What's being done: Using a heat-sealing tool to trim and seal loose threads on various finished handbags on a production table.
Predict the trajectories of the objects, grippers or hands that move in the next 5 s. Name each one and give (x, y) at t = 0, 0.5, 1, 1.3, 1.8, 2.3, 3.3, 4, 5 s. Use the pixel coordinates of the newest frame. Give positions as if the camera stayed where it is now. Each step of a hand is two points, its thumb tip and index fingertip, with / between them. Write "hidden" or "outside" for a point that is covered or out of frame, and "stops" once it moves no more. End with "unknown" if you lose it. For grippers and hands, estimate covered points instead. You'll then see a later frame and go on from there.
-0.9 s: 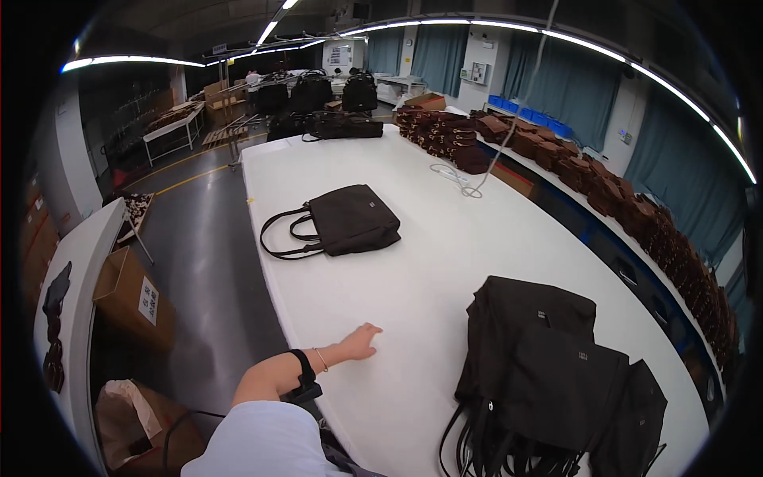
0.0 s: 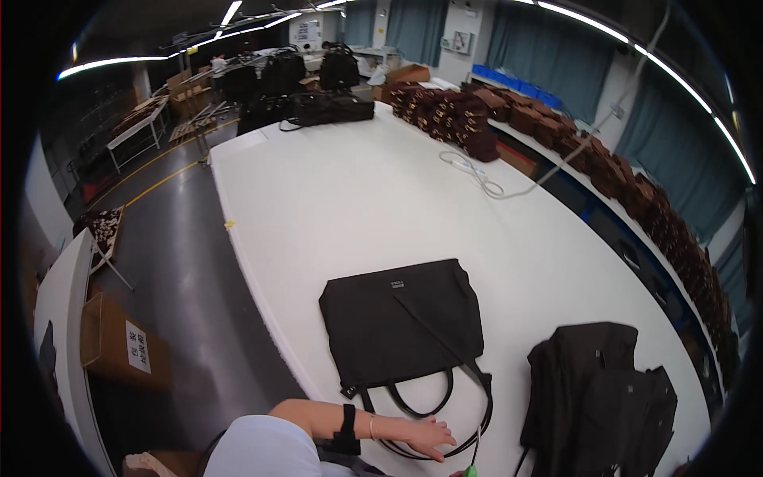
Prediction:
black tote handbag: (402, 322) (428, 353) (442, 341) (437, 344) (418, 337) (418, 330) (418, 326) (393, 252) (667, 445)
green-handled heat-sealing tool: (471, 470) outside (430, 460) (430, 451) (433, 457) (426, 453) (421, 436) outside outside
left hand: (435, 455)/(445, 439) (389, 405)/(390, 402) (378, 309)/(359, 324) (383, 315)/(360, 319) (391, 363)/(393, 352) (396, 356)/(394, 342) (390, 317)/(385, 308) (303, 204)/(306, 206) (660, 443)/(674, 424)
right hand: outside outside (416, 475)/(419, 472) (417, 466)/(422, 465) (419, 468)/(424, 469) (413, 466)/(420, 463) (411, 450)/(417, 447) outside outside

